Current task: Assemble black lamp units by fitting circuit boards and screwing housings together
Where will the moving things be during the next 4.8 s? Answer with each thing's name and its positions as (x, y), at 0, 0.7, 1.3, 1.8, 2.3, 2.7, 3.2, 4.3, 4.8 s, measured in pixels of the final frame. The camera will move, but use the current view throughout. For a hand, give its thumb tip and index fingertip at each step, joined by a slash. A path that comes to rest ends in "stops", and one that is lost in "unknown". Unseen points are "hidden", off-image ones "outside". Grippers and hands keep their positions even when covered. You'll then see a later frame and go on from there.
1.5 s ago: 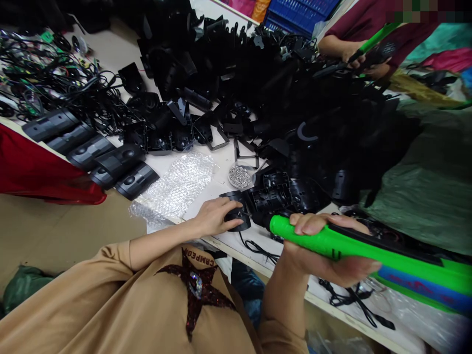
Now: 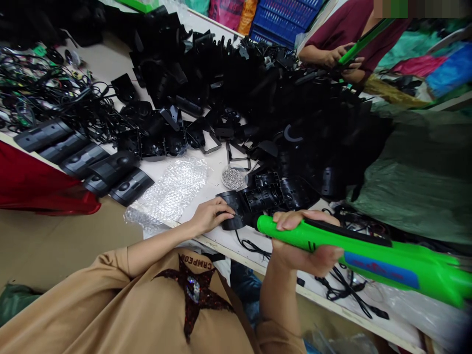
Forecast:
green electric screwdriver: (354, 253) (396, 273) (393, 273) (394, 276) (369, 254) (352, 240) (320, 218) (353, 256) (353, 259)
black lamp unit with bracket: (232, 209) (237, 210) (242, 210) (243, 210) (243, 210) (242, 210) (243, 209) (240, 214) (239, 214)
left hand: (233, 216)/(235, 212) (235, 222)/(239, 208) (234, 214)/(237, 208) (239, 214)/(237, 209) (239, 215)/(237, 210) (240, 215)/(237, 209) (241, 217)/(238, 213) (241, 209)/(243, 198) (241, 209)/(241, 196)
right hand: (341, 249)/(311, 217) (385, 267)/(347, 230) (381, 267)/(347, 229) (376, 266)/(350, 232) (344, 241)/(325, 215) (326, 229)/(310, 207) (285, 219)/(273, 202) (324, 244)/(309, 217) (330, 250)/(307, 225)

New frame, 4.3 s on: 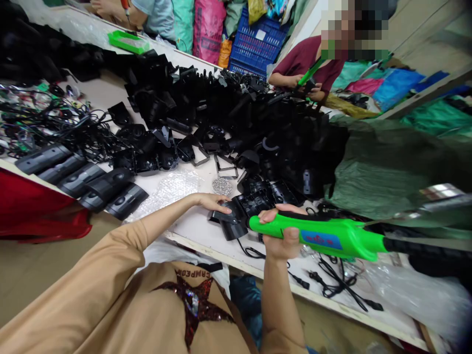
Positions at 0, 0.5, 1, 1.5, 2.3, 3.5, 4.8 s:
green electric screwdriver: (313, 234) (314, 237) (318, 244) (310, 241) (335, 249) (336, 254) (348, 276)
black lamp unit with bracket: (232, 219) (231, 220) (233, 221) (233, 221) (227, 227) (218, 230) (225, 228)
left hand: (231, 213)/(233, 204) (231, 213)/(232, 202) (232, 215)/(232, 203) (232, 218)/(231, 207) (209, 254)/(218, 243) (227, 206)/(225, 206) (227, 241)/(217, 237)
right hand: (292, 228)/(281, 209) (296, 232)/(281, 216) (300, 242)/(281, 222) (295, 237)/(279, 217) (304, 239)/(304, 224) (334, 254)/(310, 229) (332, 281)/(298, 237)

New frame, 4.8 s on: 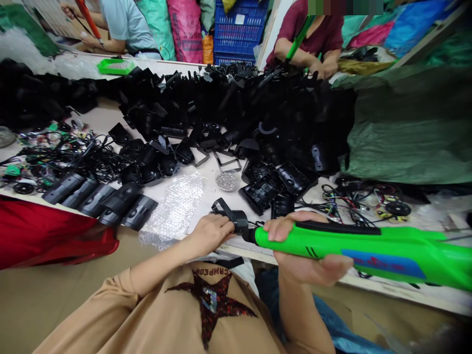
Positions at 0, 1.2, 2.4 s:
green electric screwdriver: (358, 250) (350, 236) (288, 207)
left hand: (237, 235)/(228, 233) (228, 234)/(234, 214) (230, 239)/(234, 218)
right hand: (341, 258)/(300, 218) (337, 242)/(300, 208) (264, 225)/(246, 208)

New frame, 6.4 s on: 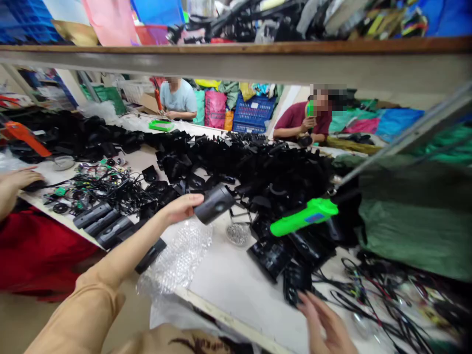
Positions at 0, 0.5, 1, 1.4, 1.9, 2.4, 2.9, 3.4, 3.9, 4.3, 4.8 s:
black curved housing half: (214, 204) (236, 282) (235, 285) (235, 285) (237, 285) (236, 289) (236, 290) (236, 290) (235, 287) (239, 291) (239, 291)
small clear lens: hidden hidden hidden (212, 229) (247, 262) (239, 266) stops
circuit board with LED module and power cord: hidden hidden hidden hidden hidden hidden hidden hidden (420, 348) outside outside
left hand: (206, 199)/(208, 206) (231, 305)/(238, 294) (192, 258)/(188, 230) (191, 257)/(189, 230) (237, 280)/(230, 253) (228, 276)/(233, 259) (229, 277)/(234, 261) (229, 278)/(233, 262) (228, 272)/(233, 259) (225, 273)/(222, 257) (227, 263)/(224, 251)
right hand: (302, 305)/(304, 293) (244, 274)/(245, 260) (193, 243)/(194, 234) (212, 221)/(207, 227) (250, 261)/(251, 260) (246, 267)/(243, 268) (245, 269)/(243, 270) (247, 270)/(247, 274) (247, 273)/(247, 264) outside outside

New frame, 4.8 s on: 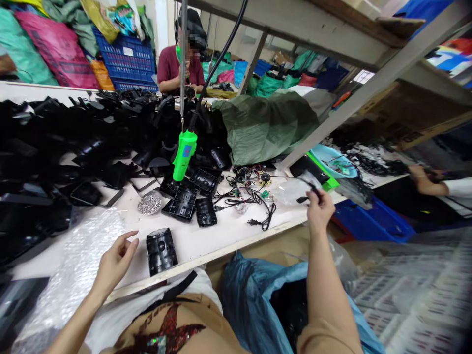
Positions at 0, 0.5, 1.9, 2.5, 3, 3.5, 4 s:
circuit board with LED module and power cord: (302, 189) (317, 172) (195, 212) (171, 246) (151, 267) (151, 257) (152, 260)
left hand: (139, 242)/(137, 233) (197, 223)/(199, 219) (188, 216)/(194, 214) (170, 233)/(175, 224) (163, 241)/(180, 246) (151, 256)/(155, 251) (152, 255)/(156, 255)
right hand: (313, 193)/(312, 191) (326, 168)/(326, 167) (261, 223)/(257, 222) (186, 246)/(180, 239) (171, 254)/(171, 257) (171, 244)/(174, 245) (169, 245)/(170, 245)

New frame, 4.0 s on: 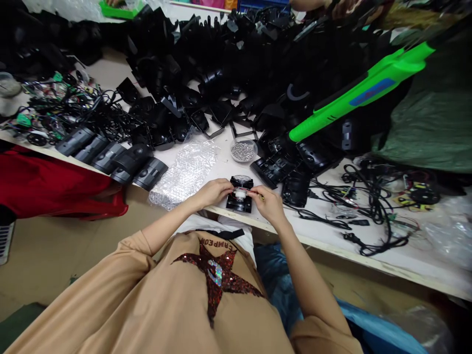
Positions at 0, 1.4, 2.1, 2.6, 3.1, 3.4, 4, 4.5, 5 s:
black curved housing half: (240, 194) (241, 194) (242, 192) (243, 187) (245, 187) (244, 185) stops
circuit board with LED module and power cord: (246, 194) (245, 194) (246, 192) (246, 188) (249, 188) (255, 189) (259, 193) (246, 197) (244, 191)
left hand: (232, 191)/(234, 193) (234, 190)/(234, 194) (232, 190)/(233, 193) (233, 185)/(235, 187) (237, 184)/(234, 188) (234, 185)/(235, 184) (243, 193)/(249, 192) (239, 196)/(237, 199) (235, 192)/(239, 188)
right hand: (249, 192)/(248, 193) (250, 194)/(247, 196) (251, 192)/(246, 192) (253, 186)/(247, 186) (256, 188)/(249, 190) (253, 193)/(254, 181) (266, 199)/(262, 188) (249, 203)/(243, 194) (250, 199)/(242, 194)

